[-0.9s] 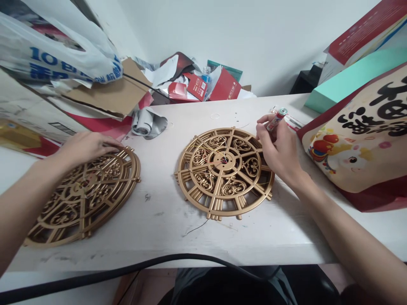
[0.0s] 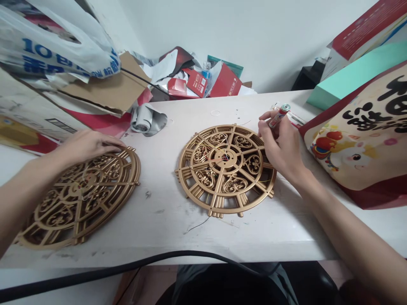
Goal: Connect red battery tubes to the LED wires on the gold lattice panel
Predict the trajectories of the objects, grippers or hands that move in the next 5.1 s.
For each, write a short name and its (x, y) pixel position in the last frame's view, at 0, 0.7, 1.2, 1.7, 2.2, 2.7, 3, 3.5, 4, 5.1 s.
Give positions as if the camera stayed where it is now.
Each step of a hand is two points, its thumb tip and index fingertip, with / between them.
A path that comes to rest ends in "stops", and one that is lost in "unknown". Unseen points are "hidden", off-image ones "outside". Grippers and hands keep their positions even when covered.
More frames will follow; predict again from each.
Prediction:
red battery tube: (278, 117) (277, 118) (275, 119) (277, 116) (270, 121) (265, 124) (261, 131) stops
left hand: (120, 147)/(123, 146) (124, 150)/(123, 148) (125, 148)/(123, 146) (123, 142)/(123, 141) (219, 155)/(212, 158) (189, 141)/(182, 144) (193, 144)/(186, 150) (193, 144)/(186, 152) (191, 144)/(187, 153) (189, 144)/(184, 154)
right hand: (262, 122)/(260, 122) (262, 122)/(260, 122) (261, 123)/(259, 123) (263, 123)/(259, 122) (261, 124)/(261, 131) (264, 130)/(265, 134) (258, 133)/(261, 141) (256, 135)/(261, 142) (256, 134)/(260, 142) (255, 134)/(258, 141)

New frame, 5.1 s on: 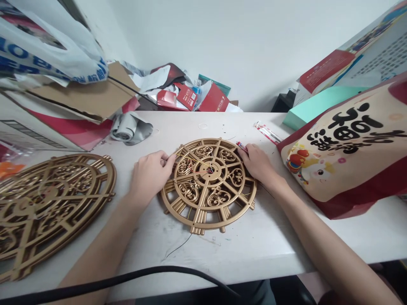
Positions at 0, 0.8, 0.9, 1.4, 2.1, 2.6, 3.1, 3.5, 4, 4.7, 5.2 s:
red battery tube: (242, 147) (254, 135) (250, 131) (240, 131) (222, 171) (233, 160) (242, 151) (239, 150) (240, 150) (223, 152) (219, 159)
left hand: (175, 157)/(168, 167) (212, 168)/(218, 166) (211, 169)/(216, 168) (190, 168)/(200, 169) (204, 165)/(205, 168) (202, 159)/(202, 160) (198, 176)/(196, 181) (197, 167)/(195, 172) (199, 157)/(199, 149) (209, 158)/(210, 153) (204, 154)/(205, 149)
right hand: (239, 150)/(242, 156) (248, 136)/(251, 146) (246, 134)/(247, 145) (240, 139)/(234, 139) (219, 172)/(208, 168) (219, 161)/(215, 161) (226, 149)/(224, 155) (226, 149)/(224, 153) (225, 149)/(223, 155) (219, 155)/(216, 155) (216, 163)/(209, 156)

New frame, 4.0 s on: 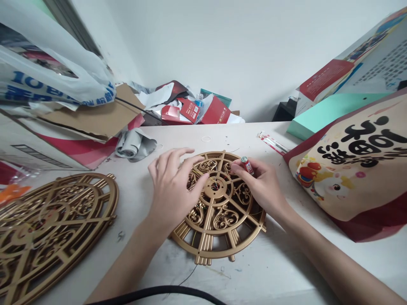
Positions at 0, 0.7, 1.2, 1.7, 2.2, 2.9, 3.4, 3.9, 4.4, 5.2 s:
red battery tube: (247, 165) (230, 168) (226, 176) (228, 176) (228, 177) (229, 179) (229, 180) (231, 180) (232, 188) (229, 190)
left hand: (205, 174)/(204, 165) (215, 176)/(217, 170) (210, 172)/(211, 165) (209, 173)/(212, 170) (210, 174)/(214, 172) (213, 176)/(215, 174) (215, 177)/(218, 173) (215, 180)/(217, 176) (216, 181)/(214, 186) (217, 177)/(212, 185)
right hand: (232, 165)/(230, 170) (226, 172)/(222, 171) (223, 181)/(215, 172) (223, 181)/(216, 170) (224, 182)/(215, 169) (223, 183)/(219, 173) (222, 183)/(218, 173) (222, 184)/(219, 177) (220, 189)/(221, 185) (222, 191)/(223, 189)

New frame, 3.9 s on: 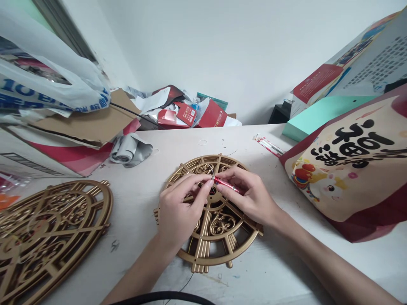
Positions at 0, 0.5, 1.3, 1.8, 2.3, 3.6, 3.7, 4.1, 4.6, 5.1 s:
red battery tube: (227, 185) (228, 193) (226, 194) (221, 194) (222, 195) (214, 184) (214, 183) (213, 181) stops
left hand: (211, 185)/(213, 181) (212, 186)/(210, 192) (213, 182)/(208, 190) (211, 181)/(206, 190) (207, 179)/(200, 188) (199, 173)/(193, 184) (198, 173)/(193, 184) (197, 172)/(192, 183) stops
right hand: (218, 189)/(216, 182) (216, 194)/(218, 190) (218, 196)/(219, 194) (218, 179)/(217, 182) (207, 167)/(207, 169) (235, 184)/(234, 180) (235, 185)/(234, 181) (234, 189)/(235, 185) (232, 189)/(232, 182) (231, 188)/(231, 182)

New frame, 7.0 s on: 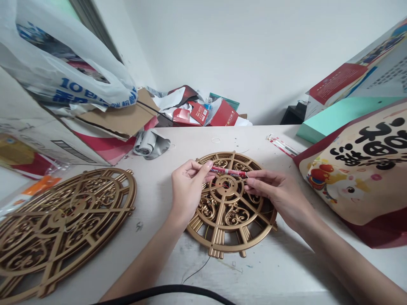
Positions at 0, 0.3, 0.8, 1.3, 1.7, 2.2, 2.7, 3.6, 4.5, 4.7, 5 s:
red battery tube: (228, 172) (230, 172) (234, 174) (245, 159) (243, 161) (243, 161) (242, 162) (241, 166) stops
left hand: (214, 163)/(207, 173) (214, 163)/(208, 173) (215, 162)/(214, 173) (214, 192)/(206, 192) (211, 189)/(208, 192) (213, 178)/(213, 178) (206, 170)/(205, 165) (209, 162)/(211, 168) (217, 165)/(215, 159) (219, 167)/(216, 160) (220, 167)/(218, 162)
right hand: (249, 179)/(247, 176) (248, 179)/(246, 172) (247, 179)/(243, 175) (262, 165)/(258, 167) (260, 167)/(255, 168) (260, 166)/(255, 168) (259, 166)/(254, 169) (259, 167)/(253, 169) (254, 172)/(249, 168) stops

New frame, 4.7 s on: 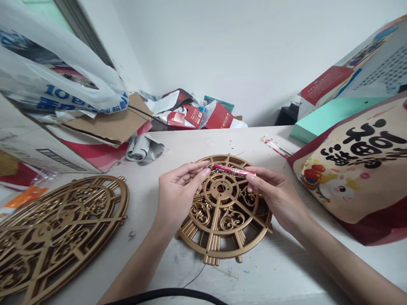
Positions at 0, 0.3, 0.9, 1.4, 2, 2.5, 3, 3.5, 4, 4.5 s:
red battery tube: (233, 171) (232, 171) (229, 172) (228, 175) (240, 200) (229, 190) (223, 196) (215, 191) (207, 169) (212, 167)
left hand: (212, 172)/(209, 164) (213, 172)/(212, 167) (214, 172)/(211, 174) (214, 171)/(209, 174) (227, 188)/(220, 189) (215, 178)/(211, 180) (209, 181)/(204, 185) (202, 176)/(197, 179) (193, 165)/(187, 167) (196, 165)/(191, 167)
right hand: (248, 176)/(243, 172) (247, 176)/(243, 172) (246, 178)/(242, 173) (244, 179)/(240, 177) (215, 174)/(212, 177) (213, 171)/(218, 178) (206, 180)/(205, 183) (217, 160)/(220, 170) (252, 157)/(247, 162) (238, 172)/(234, 177)

